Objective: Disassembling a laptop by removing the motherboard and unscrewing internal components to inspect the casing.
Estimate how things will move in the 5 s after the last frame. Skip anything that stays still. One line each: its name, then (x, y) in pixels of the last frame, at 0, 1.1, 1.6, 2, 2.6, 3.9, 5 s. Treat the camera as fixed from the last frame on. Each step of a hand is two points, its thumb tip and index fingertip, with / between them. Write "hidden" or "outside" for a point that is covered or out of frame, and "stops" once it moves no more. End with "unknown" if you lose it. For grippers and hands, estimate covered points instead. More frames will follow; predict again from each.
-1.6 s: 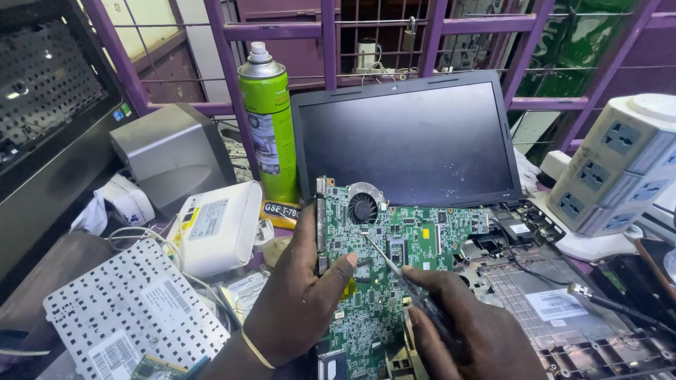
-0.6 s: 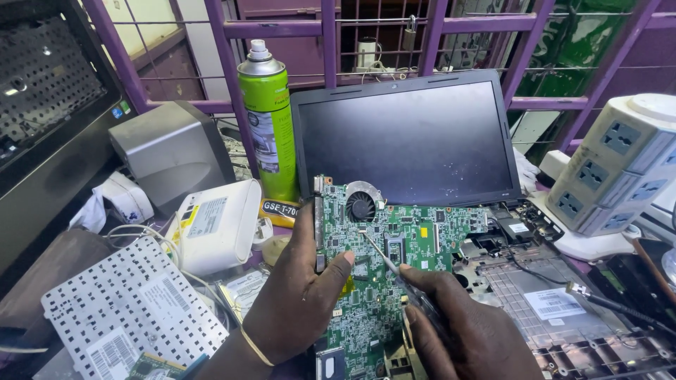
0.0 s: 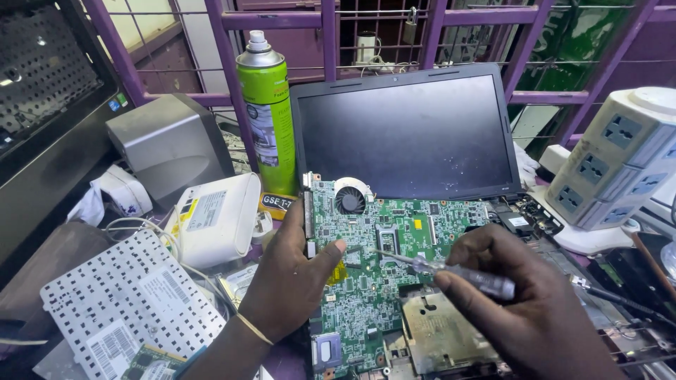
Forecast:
green laptop motherboard with fan: (377, 256) (376, 259) (377, 261) (375, 259) (370, 259) (365, 263) (344, 208)
clear-handled screwdriver: (449, 271) (437, 275) (434, 278) (438, 279) (444, 282) (425, 314) outside
left hand: (343, 238)/(333, 196) (338, 242)/(324, 217) (341, 244)/(317, 237) (327, 229)/(310, 239) (317, 217)/(307, 236) (313, 225)/(313, 240) (285, 141)/(291, 121)
right hand: (439, 287)/(450, 282) (455, 264)/(443, 267) (452, 268)/(438, 271) (444, 289)/(435, 275) (450, 257)/(448, 276) (435, 328)/(430, 308) outside

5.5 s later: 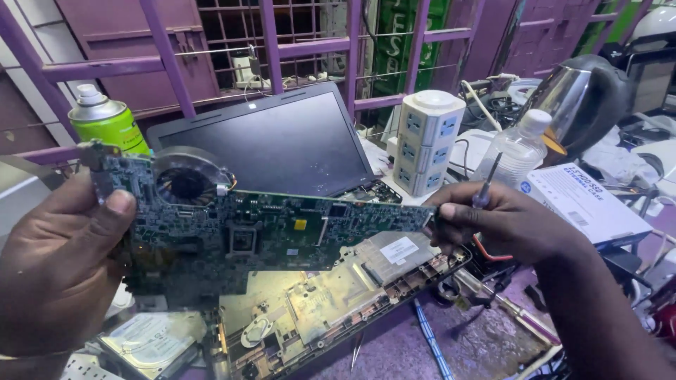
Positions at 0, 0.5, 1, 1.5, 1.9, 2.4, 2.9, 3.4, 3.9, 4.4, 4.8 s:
green laptop motherboard with fan: (235, 243) (304, 304) (303, 324) (296, 327) (296, 329) (291, 312) (301, 297) (288, 291) stops
clear-handled screwdriver: (482, 196) (473, 272) (450, 303) (444, 312) (488, 297) (512, 267) (476, 267) (408, 235) (439, 236) (438, 298) (434, 247)
short black DC power jack cable: (442, 268) (503, 315) (490, 315) (477, 316) (468, 316) (478, 262) (455, 320) (393, 291) (373, 282) (346, 279) (317, 257)
left hand: (123, 195)/(154, 169) (184, 325)/(216, 304) (170, 370)/(225, 352) (432, 372)/(415, 316) outside/(414, 342) (431, 331)/(413, 292) (417, 291)/(410, 272) (423, 318)/(425, 348) (402, 300)/(414, 326) (401, 297)/(403, 333) (341, 273)/(368, 270)
right hand: (444, 212)/(431, 229) (451, 295)/(451, 304) (428, 327)/(402, 320) (422, 323)/(418, 326) (445, 296)/(435, 307) (467, 275)/(458, 280) (442, 279)/(429, 254) (370, 252)/(375, 245) (415, 241)/(389, 198) (423, 313)/(402, 301) (415, 263)/(405, 247)

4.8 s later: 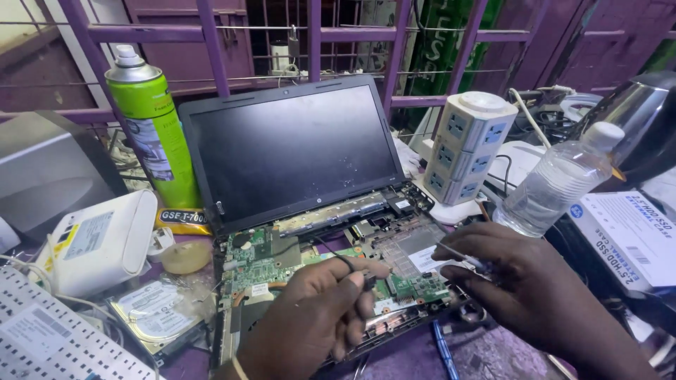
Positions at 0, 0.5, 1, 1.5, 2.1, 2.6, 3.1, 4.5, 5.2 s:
clear-handled screwdriver: (470, 261) (354, 252) (367, 249) (363, 259) (358, 252) (356, 256) stops
short black DC power jack cable: (336, 253) (319, 274) (329, 271) (326, 275) (326, 280) (325, 284) (327, 285) (326, 276) (323, 275)
left hand: (361, 274)/(390, 275) (302, 266)/(337, 312) (316, 273)/(319, 262) (314, 266)/(311, 259) (315, 269)/(314, 235) (315, 266)/(312, 256) (317, 269)/(311, 258) (313, 273)/(324, 251) (313, 271)/(329, 255)
right hand: (445, 276)/(436, 256) (322, 272)/(322, 266) (337, 258)/(335, 276) (334, 274)/(326, 259) (339, 264)/(323, 253) (334, 267)/(332, 273) (334, 272)/(331, 271) (334, 270)/(333, 281) (329, 282)/(331, 279)

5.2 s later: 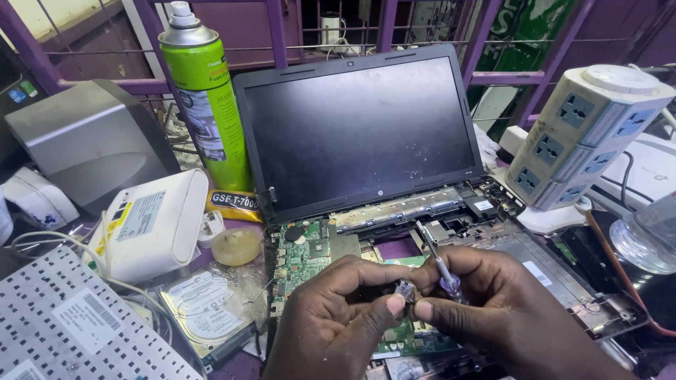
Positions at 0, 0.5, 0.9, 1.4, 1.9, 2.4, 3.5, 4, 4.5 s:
clear-handled screwdriver: (448, 280) (441, 287) (436, 287) (435, 291) (436, 295) (437, 299) (438, 293) (441, 269) (445, 287)
left hand: (403, 297)/(420, 276) (393, 286)/(394, 282) (388, 279)/(395, 308) (389, 273)/(392, 323) (389, 278)/(382, 325) (390, 277)/(382, 327) (386, 279)/(393, 284) (405, 299)/(405, 281) (405, 298)/(406, 284)
right hand: (410, 304)/(411, 299) (409, 309)/(389, 305) (408, 295)/(391, 330) (412, 300)/(397, 336) (411, 305)/(389, 341) (416, 307)/(393, 337) (426, 302)/(400, 330) (435, 277)/(413, 316) (417, 295)/(433, 341)

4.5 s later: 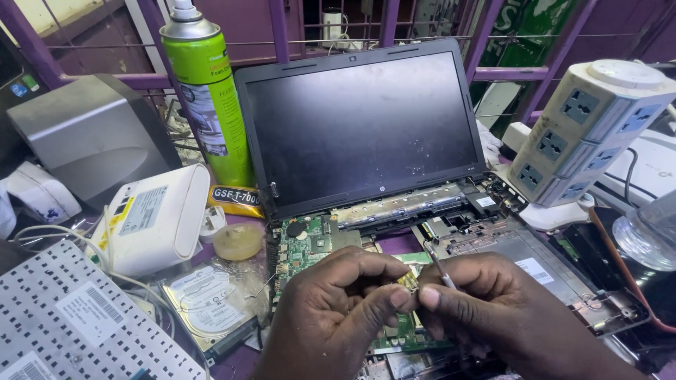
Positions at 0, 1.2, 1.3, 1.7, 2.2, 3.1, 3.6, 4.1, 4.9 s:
clear-handled screwdriver: (447, 280) (437, 314) (437, 310) (494, 222) (549, 173) (543, 169) (516, 189) (492, 207) (483, 215)
short black DC power jack cable: (412, 285) (342, 263) (340, 259) (379, 207) (449, 176) (514, 153) hidden hidden hidden
gray laptop palmrest cover: (13, 84) (13, 84) (13, 84) (13, 84) (13, 84) (13, 84) (13, 84) (13, 84) outside
left hand: (407, 289)/(409, 276) (256, 216)/(289, 247) (258, 218)/(290, 247) (279, 212)/(306, 213) (282, 214)/(309, 218) (376, 327)/(397, 320) unknown
right hand: (419, 288)/(435, 333) (409, 329)/(429, 360) (407, 323)/(432, 357) (464, 232)/(440, 230) (517, 179)/(497, 181) (512, 188)/(522, 164) unknown

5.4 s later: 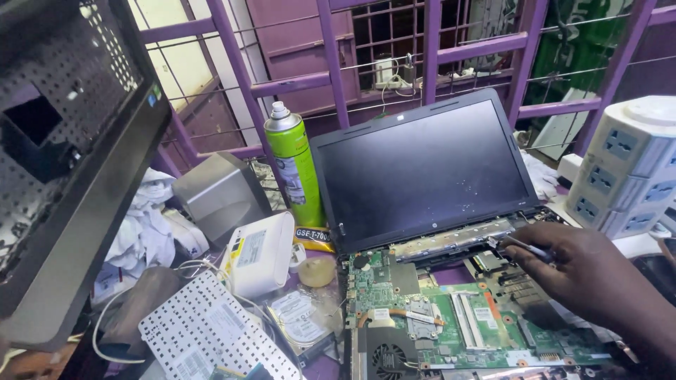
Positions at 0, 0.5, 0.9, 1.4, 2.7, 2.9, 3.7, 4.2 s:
clear-handled screwdriver: (537, 252) (597, 253) (598, 220) (585, 213) (600, 215) (599, 217) (596, 227) (593, 233)
gray laptop palmrest cover: (179, 198) (275, 198) (348, 199) (386, 202) (455, 214) (491, 268) (462, 311) (452, 326)
right hand: (510, 256)/(504, 246) (578, 205)/(523, 195) (561, 219)/(545, 194) (549, 220)/(542, 221) (564, 205)/(554, 197) (618, 202)/(569, 184) (613, 275)/(563, 221) (590, 243)/(577, 228)

